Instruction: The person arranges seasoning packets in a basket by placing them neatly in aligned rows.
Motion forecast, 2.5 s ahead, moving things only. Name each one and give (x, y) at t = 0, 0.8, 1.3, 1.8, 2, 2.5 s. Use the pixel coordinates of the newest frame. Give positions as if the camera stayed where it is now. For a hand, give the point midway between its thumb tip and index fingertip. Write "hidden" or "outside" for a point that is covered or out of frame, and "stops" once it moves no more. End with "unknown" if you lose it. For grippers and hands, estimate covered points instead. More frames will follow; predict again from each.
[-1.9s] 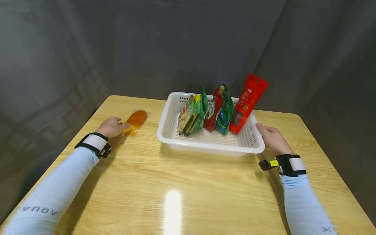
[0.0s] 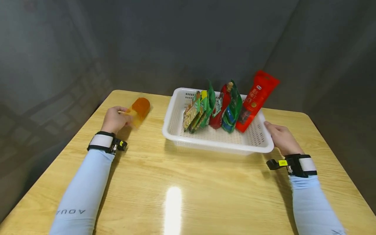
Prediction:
clear packet of orange sauce: (138, 112) (139, 107) (148, 98) (166, 88) (169, 89) (177, 95)
left hand: (130, 114) (131, 93) (138, 83) (157, 70) (163, 69) (174, 74)
right hand: (267, 125) (274, 123) (282, 118) (276, 119) (276, 121) (276, 123)

